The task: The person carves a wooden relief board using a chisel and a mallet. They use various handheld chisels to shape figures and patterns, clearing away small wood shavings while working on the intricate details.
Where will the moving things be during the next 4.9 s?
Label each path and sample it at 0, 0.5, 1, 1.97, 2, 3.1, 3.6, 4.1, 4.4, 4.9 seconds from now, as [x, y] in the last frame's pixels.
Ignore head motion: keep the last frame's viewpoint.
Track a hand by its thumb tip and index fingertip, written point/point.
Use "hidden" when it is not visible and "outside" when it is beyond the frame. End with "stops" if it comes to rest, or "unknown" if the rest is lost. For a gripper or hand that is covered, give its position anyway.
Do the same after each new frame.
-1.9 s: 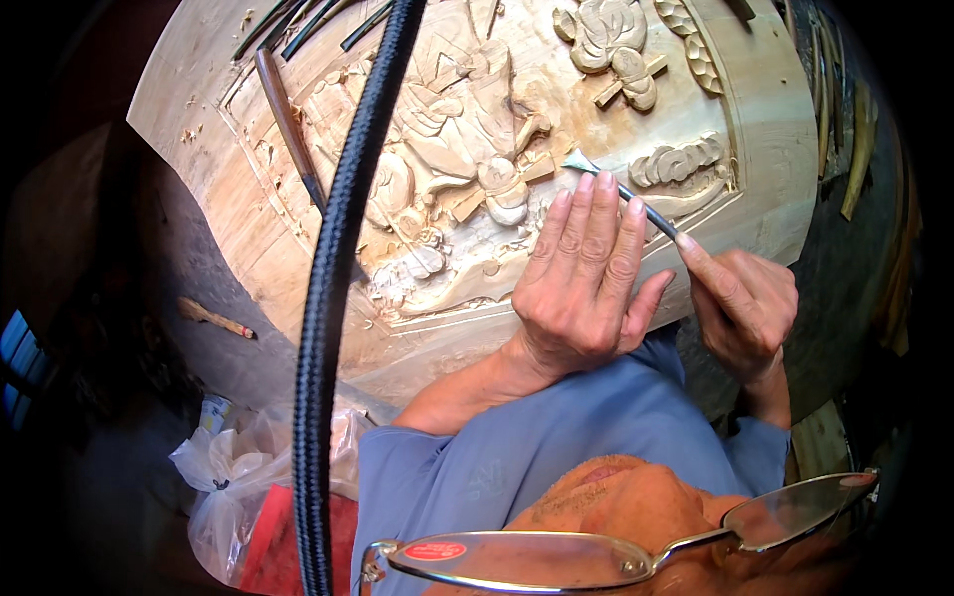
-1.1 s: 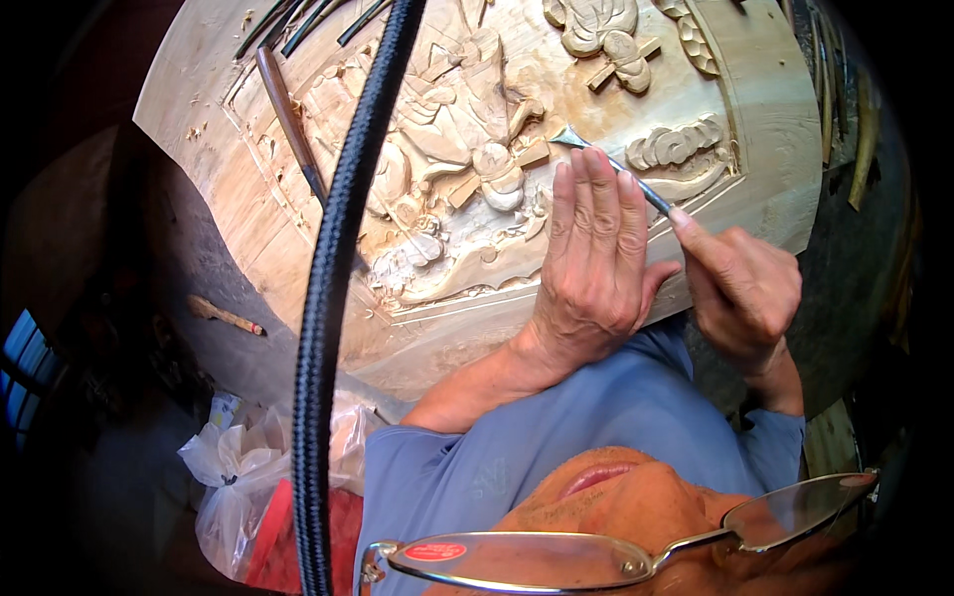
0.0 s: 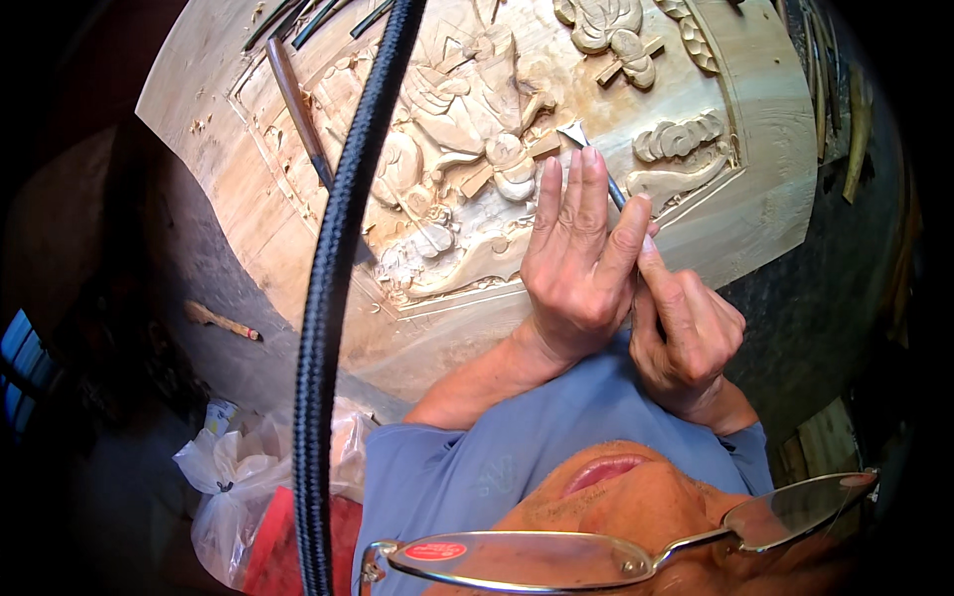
dark metal chisel with flared blade: [617, 197] [624, 200] [612, 184] [628, 190] [627, 191] [647, 206] [664, 205] [647, 210] [646, 213] [636, 206]
left hand: [649, 230]/[643, 193] [647, 232]/[648, 195] [639, 216]/[636, 187] [651, 232]/[651, 194] [651, 231]/[652, 195] [642, 225]/[642, 178] [642, 232]/[650, 205] [631, 230]/[642, 178] [646, 241]/[635, 182] [643, 232]/[630, 173]
right hand: [651, 274]/[644, 237] [650, 270]/[646, 236] [639, 256]/[633, 222] [653, 260]/[647, 227] [653, 259]/[647, 226] [667, 260]/[669, 211] [701, 263]/[704, 226] [684, 272]/[679, 226] [682, 277]/[677, 230] [658, 265]/[658, 225]

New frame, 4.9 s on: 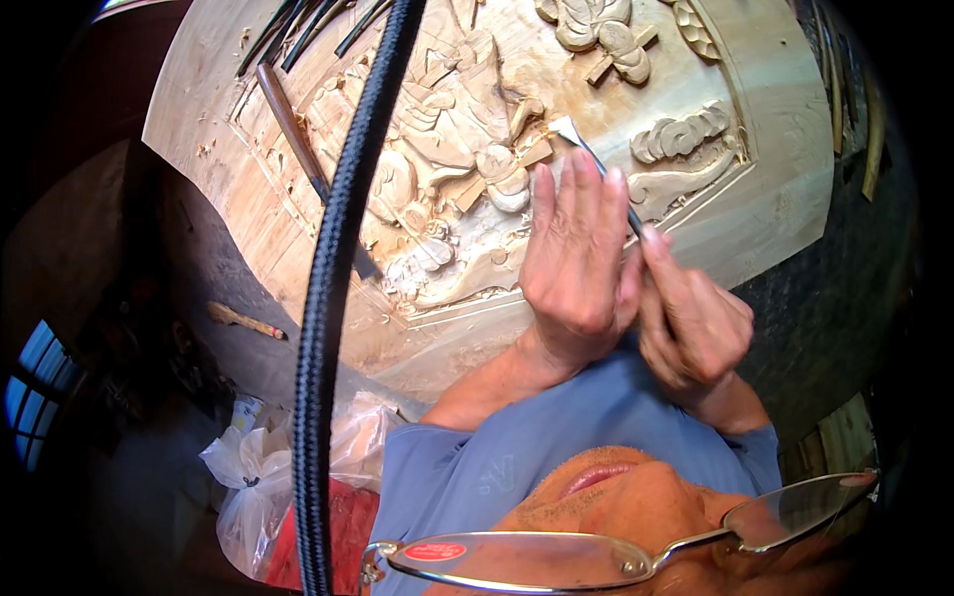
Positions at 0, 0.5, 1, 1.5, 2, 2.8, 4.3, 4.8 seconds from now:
dark metal chisel with flared blade: [626, 206] [633, 223] [627, 207] [663, 175] hidden hidden hidden hidden
left hand: [638, 234]/[615, 170] [649, 248]/[620, 187] [637, 227]/[611, 169] [620, 223]/[607, 176] [640, 228]/[645, 213] [657, 227]/[651, 214] [641, 225]/[643, 214] [688, 258]/[698, 245]
right hand: [656, 269]/[648, 227] [667, 288]/[657, 245] [652, 263]/[645, 224] [689, 233]/[699, 195] unknown

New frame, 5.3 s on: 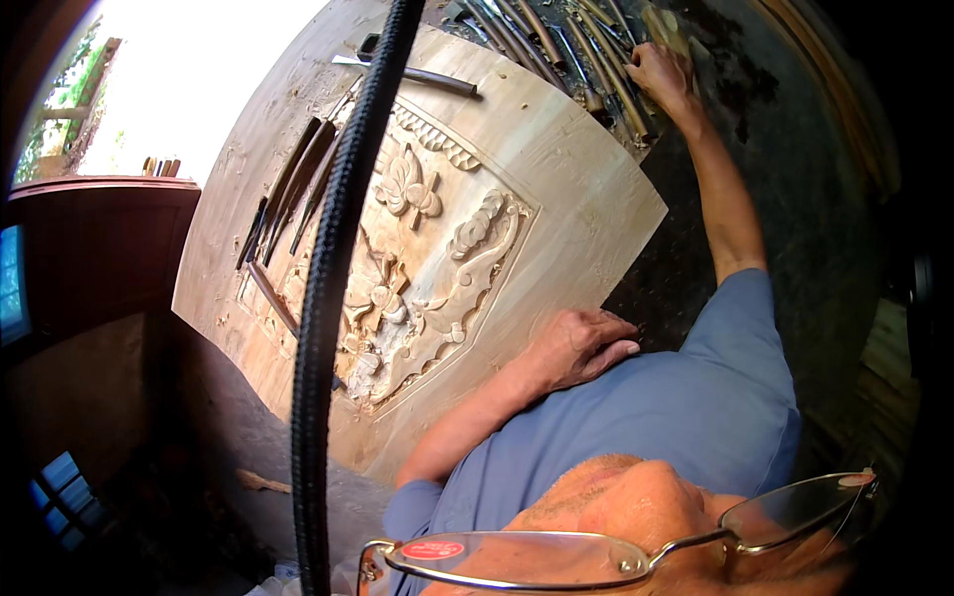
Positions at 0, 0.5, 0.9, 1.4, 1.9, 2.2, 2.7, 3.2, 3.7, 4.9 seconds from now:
narrow chisel with olive wooden handle: hidden [620, 16] [620, 16] [633, 27] outside outside outside outside hidden [414, 218]
left hand: [631, 349]/[631, 333] [586, 300]/[576, 290] [588, 301]/[583, 291] [591, 298]/[581, 294] [597, 293]/[577, 304] [584, 291]/[573, 299] [596, 302]/[584, 303] [590, 298]/[583, 292] [596, 299]/[590, 293] [477, 249]/[432, 211]
right hand: [628, 63]/[634, 57] [622, 55]/[627, 50] [631, 5]/[633, 4] [647, 23]/[654, 24] [653, 4]/[667, 6] [648, 0]/outside outside outside outside [486, 114]/[491, 145]

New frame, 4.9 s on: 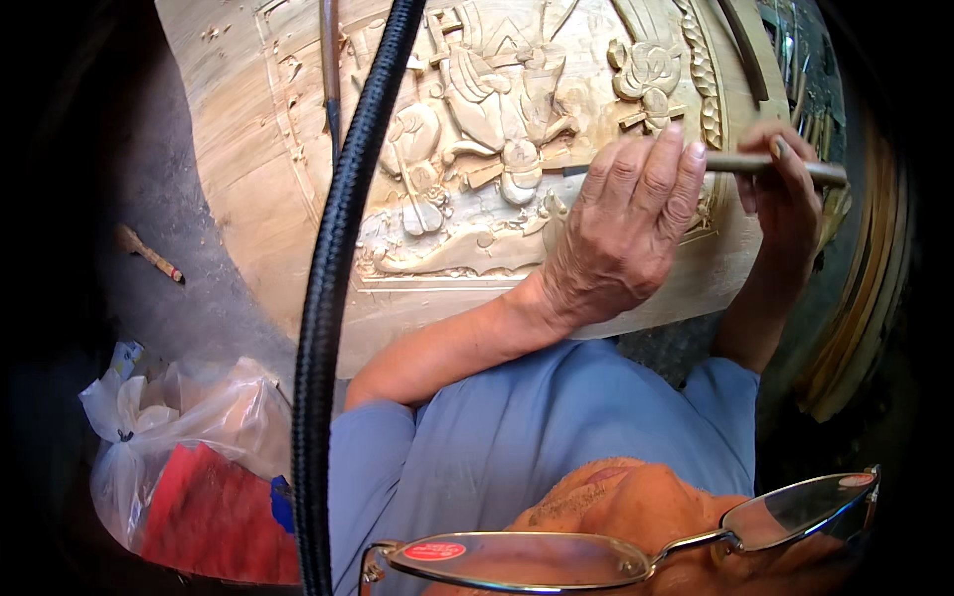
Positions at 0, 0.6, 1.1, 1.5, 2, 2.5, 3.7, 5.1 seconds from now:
narrow chisel with olive wooden handle: [723, 162] [723, 108] [703, 98] [699, 88] [700, 94] [700, 89] [709, 123] [700, 145]
left hand: [675, 211]/[699, 151] [722, 168]/[703, 68] [699, 137]/[682, 59] [676, 118]/[678, 81] [678, 125]/[680, 89] [696, 115]/[689, 88] [705, 136]/[713, 99] [692, 174]/[709, 112]
right hand: [780, 134]/[741, 140] [796, 60]/[750, 83] [771, 51]/[731, 72] [755, 44]/[722, 64] [755, 50]/[727, 71] [756, 41]/[731, 73] [791, 87]/[747, 91] [781, 138]/[743, 121]

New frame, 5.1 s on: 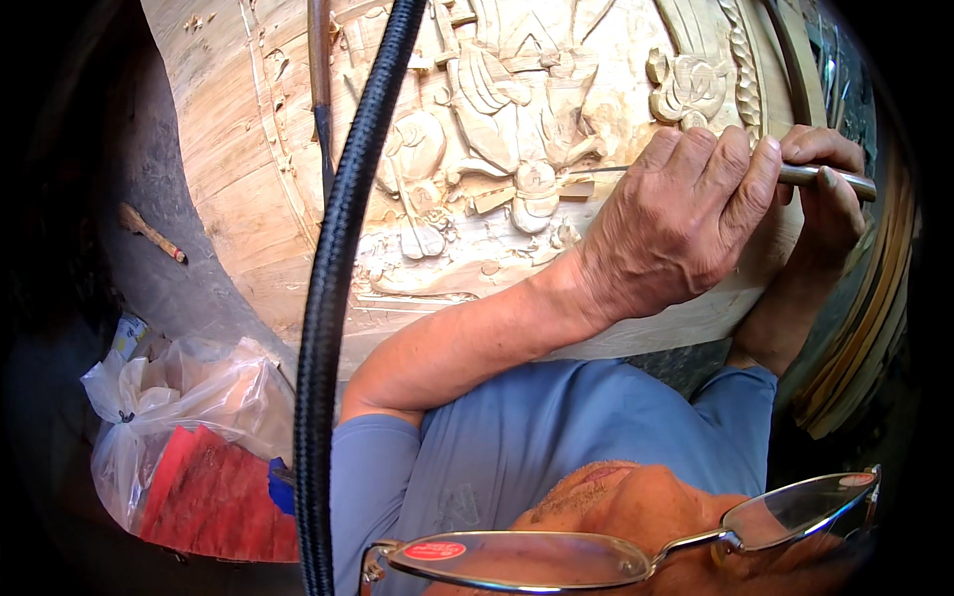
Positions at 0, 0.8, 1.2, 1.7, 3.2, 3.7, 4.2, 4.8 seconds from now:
narrow chisel with olive wooden handle: [745, 171] [738, 164] [746, 170] [743, 155] [732, 162] [738, 175] [735, 173] [752, 195]
left hand: [734, 207]/[766, 142] [732, 206]/[752, 132] [732, 202]/[772, 143] [720, 187]/[750, 125] [717, 197]/[751, 128] [719, 199]/[752, 145] [717, 197]/[744, 153] [745, 217]/[778, 169]
right hand: [831, 177]/[793, 149] [820, 171]/[789, 144] [840, 167]/[799, 146] [852, 143]/[786, 133] [850, 148]/[775, 138] [857, 174]/[787, 156] [835, 156]/[778, 153] [882, 200]/[807, 170]

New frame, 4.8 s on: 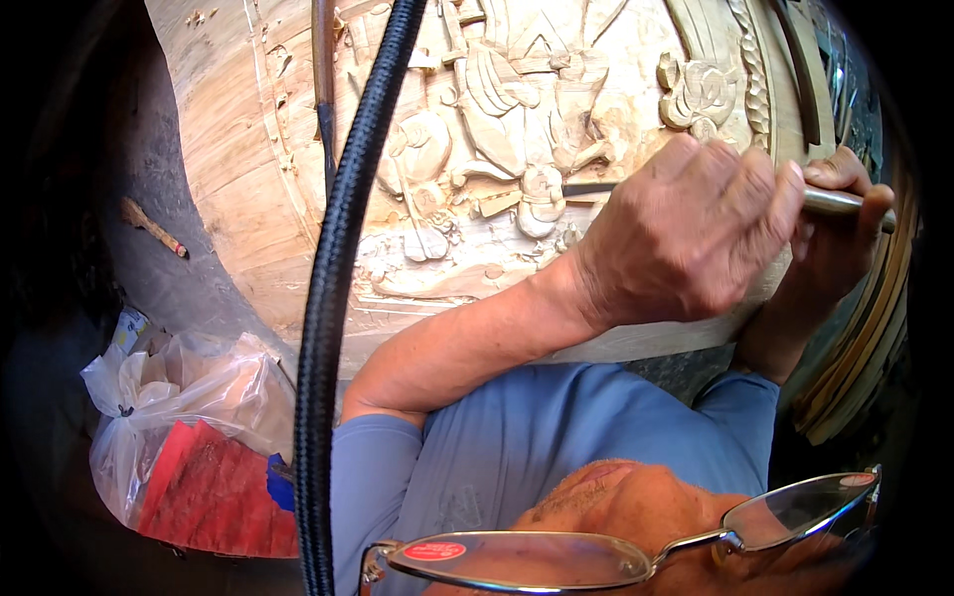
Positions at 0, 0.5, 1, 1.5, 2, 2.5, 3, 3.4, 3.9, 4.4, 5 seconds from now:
narrow chisel with olive wooden handle: [757, 194] [765, 188] [769, 173] [755, 159] [749, 158] [755, 163] [749, 155] [746, 153] [759, 182] [758, 169] [750, 167]
left hand: [750, 215]/[784, 166] [743, 229]/[786, 171] [749, 201]/[789, 145] [734, 181]/[769, 125] [722, 177]/[755, 119] [744, 192]/[779, 135] [731, 174]/[762, 118] [728, 165]/[750, 132] [745, 197]/[779, 155] [739, 188]/[771, 134] [749, 187]/[762, 135]
right hand: [887, 200]/[812, 169] [867, 171]/[809, 164] [878, 166]/[810, 153] [865, 150]/[793, 139] [852, 144]/[782, 136] [869, 155]/[800, 141] [859, 143]/[787, 133] [849, 140]/[785, 130] [874, 196]/[810, 160] [867, 165]/[801, 144] [845, 153]/[787, 144]

